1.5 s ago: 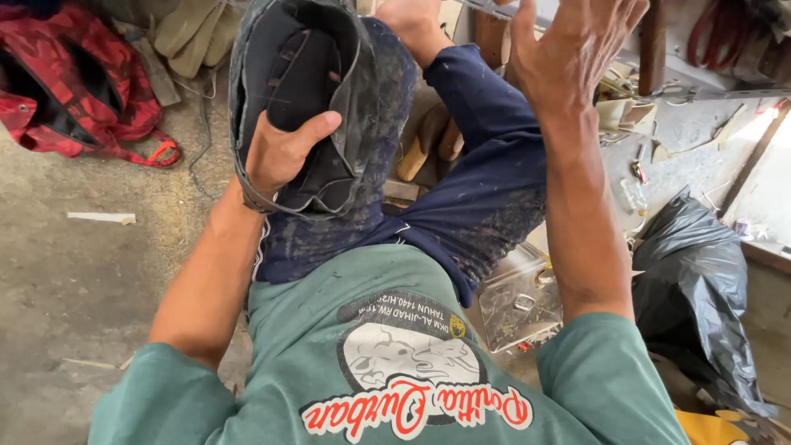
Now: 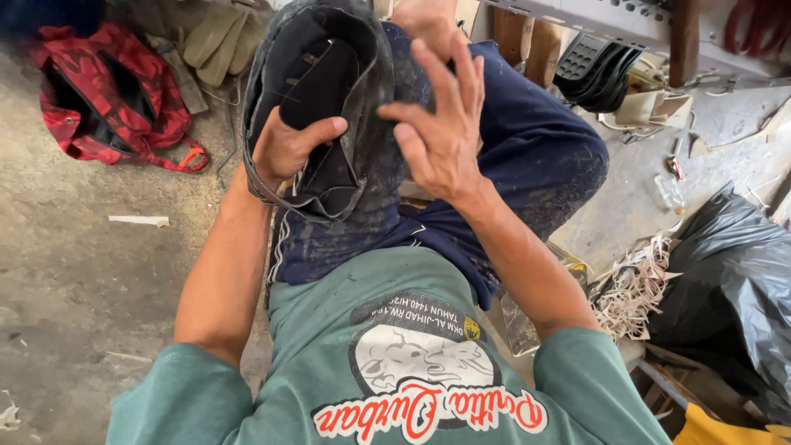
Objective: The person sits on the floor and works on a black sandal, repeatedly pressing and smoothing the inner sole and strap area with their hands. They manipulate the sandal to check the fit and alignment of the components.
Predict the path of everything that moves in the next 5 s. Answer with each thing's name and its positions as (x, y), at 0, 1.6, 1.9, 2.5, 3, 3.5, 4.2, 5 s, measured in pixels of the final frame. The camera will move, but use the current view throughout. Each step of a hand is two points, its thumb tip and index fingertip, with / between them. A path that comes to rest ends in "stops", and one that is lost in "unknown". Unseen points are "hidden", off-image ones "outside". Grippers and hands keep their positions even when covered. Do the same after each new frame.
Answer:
black sandal upper: (318, 105) (320, 128) (322, 124) (325, 130) (326, 125) (313, 128) (350, 133) (401, 96)
left hand: (343, 123)/(333, 135) (333, 150)/(341, 95) (336, 147)/(339, 94) (339, 149)/(352, 102) (341, 144)/(353, 95) (325, 133)/(325, 91) (361, 153)/(349, 107) (292, 171)/(307, 119)

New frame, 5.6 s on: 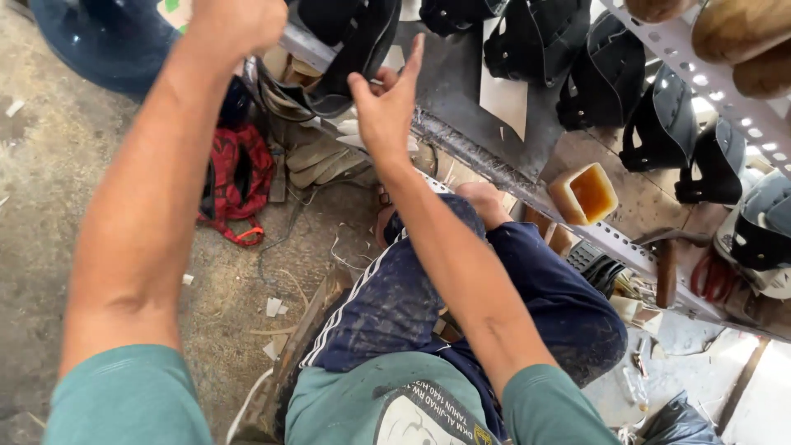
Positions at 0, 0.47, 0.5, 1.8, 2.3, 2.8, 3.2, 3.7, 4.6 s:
black sandal upper: (344, 43) (339, 20) (339, 22) outside stops
black sandal upper: hidden hidden hidden hidden hidden hidden (561, 312) (374, 302) (423, 390)
left hand: (286, 30)/(285, 14) (317, 13)/(309, 15) (318, 19)/(309, 22) (397, 146)/(399, 137) unknown
right hand: (356, 77)/(425, 33) (351, 41)/(427, 4) (356, 42)/(430, 8) (434, 236)/(463, 206) (466, 290)/(503, 261) (525, 325)/(573, 302) (568, 347)/(642, 301) (511, 420)/(521, 366) (511, 339)/(546, 303)

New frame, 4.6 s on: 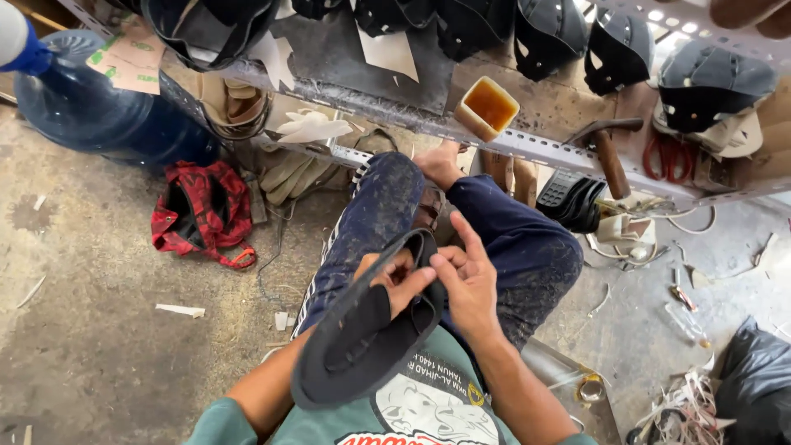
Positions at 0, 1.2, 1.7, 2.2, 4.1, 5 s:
black sandal upper: (368, 321) (357, 211) (329, 239) (329, 236) (366, 192) (365, 184)
left hand: (434, 271)/(409, 276) (394, 229)/(388, 223) (388, 232)/(385, 243) (390, 229)/(375, 248) (364, 204)/(378, 194) (363, 205)/(376, 195)
right hand: (442, 256)/(465, 214) (411, 212)/(435, 168) (403, 220)/(430, 173) (400, 218)/(424, 171) unknown

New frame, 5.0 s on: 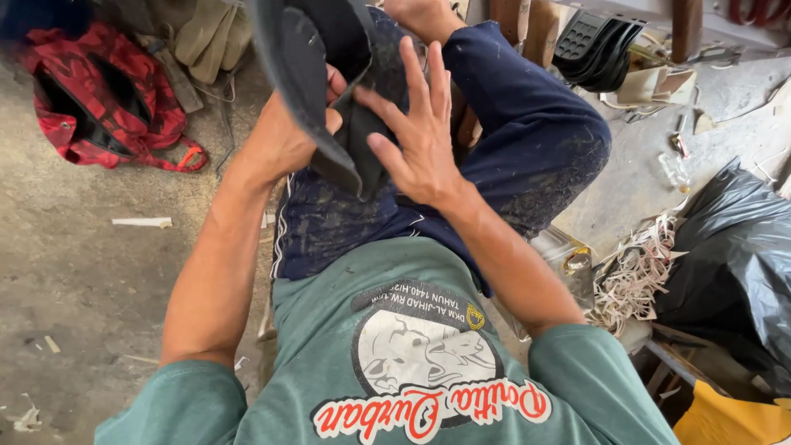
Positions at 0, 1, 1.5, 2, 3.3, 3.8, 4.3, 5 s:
black sandal upper: (324, 84) (293, 104) (335, 201) (329, 155) (319, 192) (333, 173) (332, 176) (340, 183)
left hand: (326, 119)/(343, 100) (327, 106)/(336, 89) (341, 163)/(338, 124) (318, 124)/(326, 102) (341, 141)/(337, 141) (325, 116)/(329, 87) (333, 131)/(329, 101) (369, 139)/(318, 121)
right hand: (370, 134)/(360, 87) (373, 174)/(353, 126) unknown

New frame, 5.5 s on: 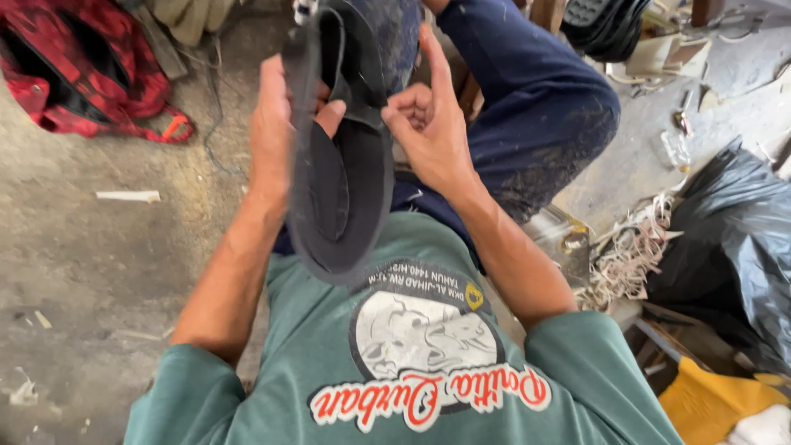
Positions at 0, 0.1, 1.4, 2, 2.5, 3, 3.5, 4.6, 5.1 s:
black sandal upper: (340, 142) (335, 136) (300, 138) (259, 27) (245, 75) (257, 50) (269, 34) (313, 176) (323, 133)
left hand: (338, 109)/(307, 67) (337, 93)/(314, 59) (290, 78)/(311, 86) (293, 92)/(304, 81) (306, 109)/(342, 90) (293, 67)/(334, 67) (314, 89)/(345, 85) (330, 139)/(332, 85) (308, 108)/(282, 101)
right hand: (387, 106)/(428, 34) (401, 110)/(425, 43) outside (397, 84)/(362, 6) (451, 110)/(411, 50) outside (420, 48)/(383, 23) (388, 194)/(366, 167) (479, 89)/(481, 61)

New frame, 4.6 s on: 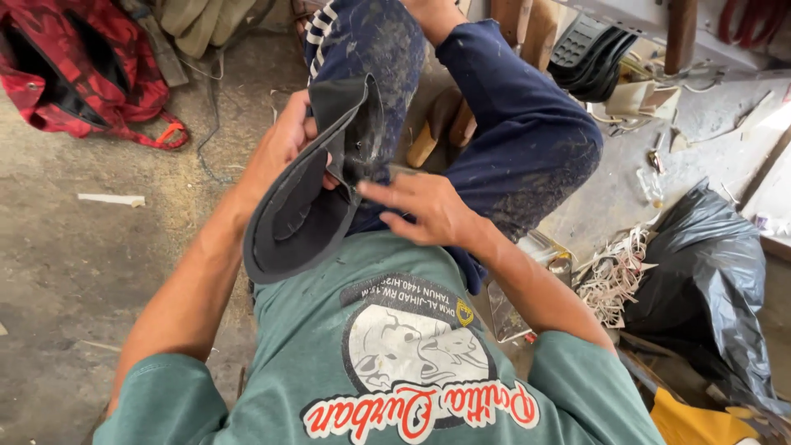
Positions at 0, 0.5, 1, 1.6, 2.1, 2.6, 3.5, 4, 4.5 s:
black sandal upper: (314, 182) (327, 141) (332, 155) (347, 146) (339, 151) (338, 144) (326, 139) (341, 136) (341, 139)
left hand: (335, 146)/(337, 97) (315, 116)/(290, 108) (339, 135)/(333, 121) (328, 116)/(328, 104) (326, 125)/(334, 117) (315, 123)/(333, 102) (302, 115)/(324, 90) (321, 110)/(327, 98) (255, 79)/(268, 62)
right hand: (383, 206)/(364, 178) (475, 110)/(479, 85) unknown

